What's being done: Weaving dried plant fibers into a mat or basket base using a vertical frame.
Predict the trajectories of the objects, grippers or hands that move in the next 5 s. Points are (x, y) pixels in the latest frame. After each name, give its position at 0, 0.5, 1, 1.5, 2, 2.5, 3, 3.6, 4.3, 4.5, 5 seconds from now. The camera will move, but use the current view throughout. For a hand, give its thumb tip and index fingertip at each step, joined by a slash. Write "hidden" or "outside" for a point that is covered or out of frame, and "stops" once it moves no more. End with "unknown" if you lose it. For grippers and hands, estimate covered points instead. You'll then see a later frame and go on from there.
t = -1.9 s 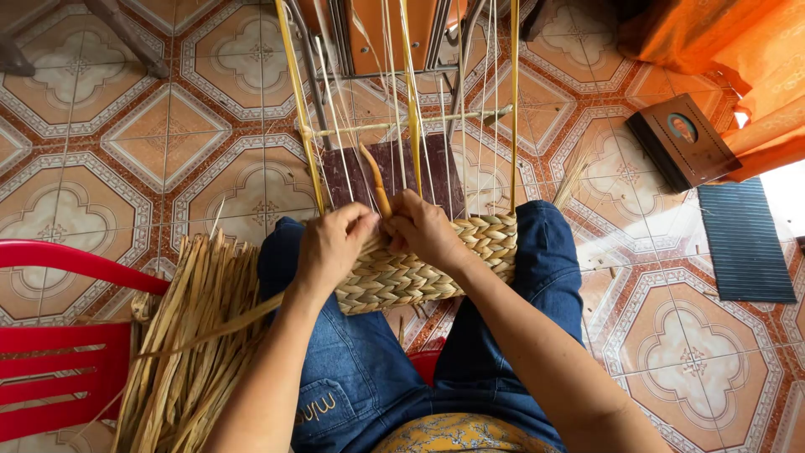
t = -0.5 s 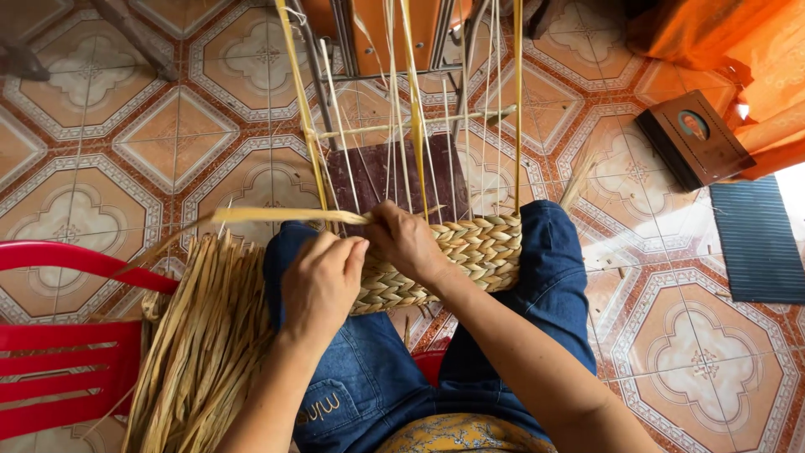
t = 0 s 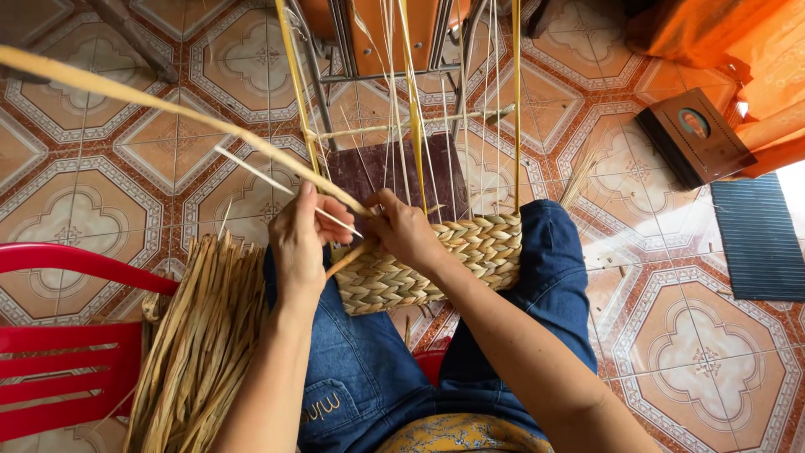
long dried fiber strand: (189, 116) (232, 203) (231, 316) (305, 268) (201, 352) (238, 345) (236, 347) (272, 334) (271, 348) (277, 357) (285, 361)
short orange-tan fiber strand: (345, 260) (349, 260) (341, 277) (335, 275) (316, 250) (338, 209) (330, 245) (321, 259) (318, 259) stops
long golden fiber strand: hidden hidden hidden hidden hidden hidden hidden hidden (169, 317) (189, 308) (246, 272)
left hand: (305, 190)/(337, 207) (335, 248)/(322, 237) (328, 258)/(319, 258) (304, 255)/(290, 249) (321, 256)/(316, 247) (342, 237)/(339, 219) (324, 242)/(314, 243) (199, 266)/(192, 255) (176, 299)/(176, 296) (205, 286)/(205, 278) (253, 274)/(253, 264)
right hand: (369, 217)/(371, 208) (367, 230)/(356, 220) (365, 239)/(360, 235) (355, 228)/(363, 225) (346, 254)/(341, 237) (355, 231)/(355, 222) (344, 248)/(340, 234) (349, 238)/(356, 234) (351, 240)/(348, 234) (351, 241)/(349, 233) (352, 240)/(348, 217)

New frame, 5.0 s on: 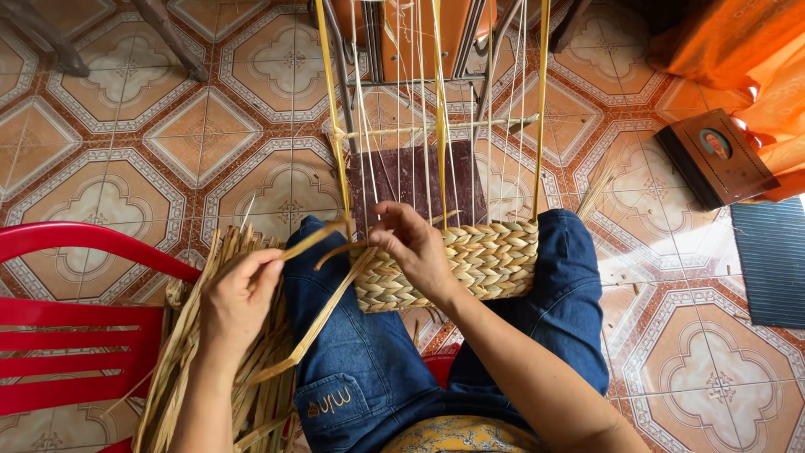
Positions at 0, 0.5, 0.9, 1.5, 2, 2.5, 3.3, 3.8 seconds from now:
long dried fiber strand: (302, 349) (302, 349) (262, 303) (261, 293) (238, 303) (308, 169) (315, 307) (308, 322)
short orange-tan fiber strand: (336, 252) (363, 236) hidden hidden hidden hidden (338, 258) (337, 263)
long golden fiber strand: (270, 260) (223, 337) (219, 339) (231, 339) (219, 318) (251, 288) (323, 189) (203, 266)
left hand: (277, 262)/(278, 253) (355, 241)/(354, 233) (357, 242)/(356, 231) (367, 245)/(360, 241) (348, 263)/(354, 243) (343, 231)/(339, 224) (309, 218)/(315, 219) (158, 269)/(203, 266)
right hand: (374, 236)/(371, 213) (393, 221)/(386, 205) (379, 241)/(380, 234) (382, 251)/(387, 245) (377, 208)/(379, 208) (363, 231)/(368, 218) (360, 218)/(354, 213) (336, 237)/(324, 236)

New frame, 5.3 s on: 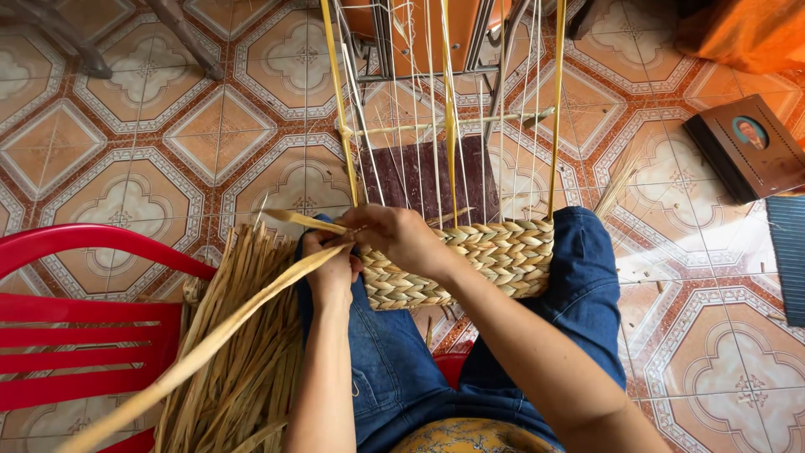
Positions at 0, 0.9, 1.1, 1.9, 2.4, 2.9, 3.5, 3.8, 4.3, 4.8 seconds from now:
long golden fiber strand: (220, 333) (280, 255) (272, 250) (294, 275) hidden hidden hidden hidden hidden hidden
left hand: (350, 231)/(337, 232) (363, 245)/(368, 227) (365, 247)/(371, 237) (355, 251)/(353, 233) (364, 230)/(366, 227) (355, 235)/(358, 229) (372, 218)/(381, 218) (370, 217)/(373, 217) (387, 229)/(387, 226) (376, 230)/(383, 227)
right hand: (360, 237)/(345, 218) (382, 228)/(384, 201) (381, 228)/(383, 203) (404, 243)/(395, 239) (457, 348)/(438, 348) (368, 229)/(363, 205) (435, 228)/(444, 224) (425, 258)/(409, 236) (439, 217)/(427, 208) (390, 239)/(394, 227)

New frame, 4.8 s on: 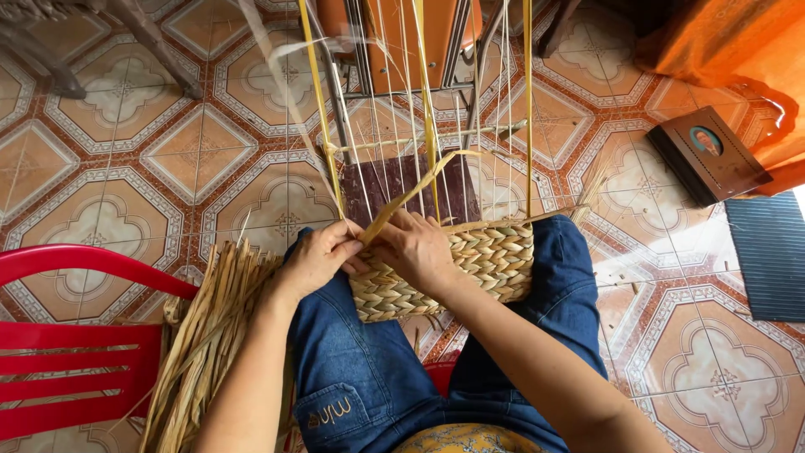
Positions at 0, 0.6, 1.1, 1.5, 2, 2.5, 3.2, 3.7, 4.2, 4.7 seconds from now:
left hand: (360, 243)/(367, 241) (364, 239)/(364, 240) (366, 246)/(369, 243) (363, 237)/(364, 233) (381, 238)/(385, 237) (370, 231)/(360, 210) (380, 243)/(383, 241) (389, 240)/(398, 233) (363, 228)/(359, 226) (402, 233)/(397, 238)
right hand: (373, 252)/(378, 240) (400, 248)/(407, 237) (386, 228)/(377, 214) (427, 216)/(412, 221) (422, 242)/(431, 231) (422, 264)/(433, 251) (392, 223)/(393, 210) (425, 230)/(426, 211) (444, 240)/(457, 237) (426, 231)/(430, 226)

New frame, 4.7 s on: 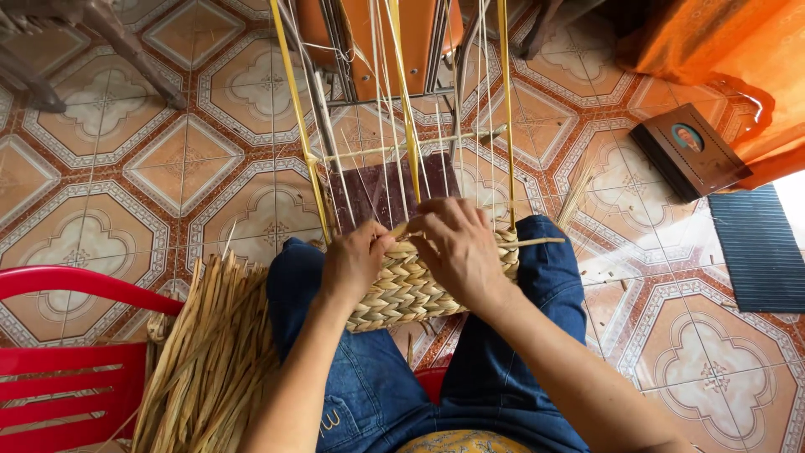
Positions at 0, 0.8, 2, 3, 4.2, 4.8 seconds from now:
left hand: (389, 235)/(385, 240) (388, 239)/(389, 239) (403, 232)/(397, 239) (400, 225)/(407, 226) (408, 225)/(406, 224) (417, 230)/(416, 235)
right hand: (412, 234)/(416, 228) (438, 215)/(421, 212) (428, 234)/(417, 223) (445, 240)/(464, 238) (431, 217)/(425, 210) (473, 222)/(468, 221)

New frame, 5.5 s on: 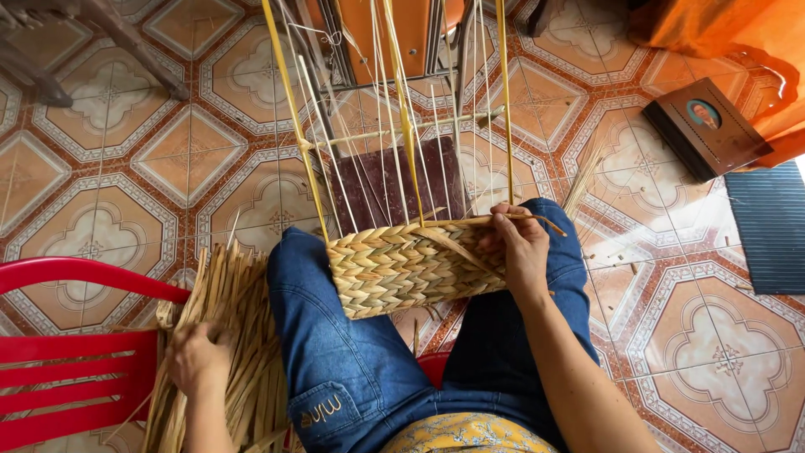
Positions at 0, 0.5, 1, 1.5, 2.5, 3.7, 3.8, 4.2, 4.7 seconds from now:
pale tapered fiber strand: (201, 333) (226, 272) (419, 294) (576, 303) (531, 230) (518, 225) (519, 226) (544, 236) (545, 235)
left hand: (230, 333)/(207, 322) (230, 309)/(228, 306) (420, 322)/(420, 316) (426, 292)/(426, 274) (406, 219)/(412, 215) (421, 244)/(428, 219) (421, 234)/(436, 214) (419, 220)/(424, 219) (422, 207)/(429, 216)
right hand: (500, 216)/(496, 211) (503, 219)/(499, 215) (451, 235)/(430, 228) (665, 139)/(650, 156) (435, 209)/(440, 205) (474, 257)/(475, 246) (475, 242)/(477, 237) (453, 223)/(446, 213) (447, 219)/(446, 207)

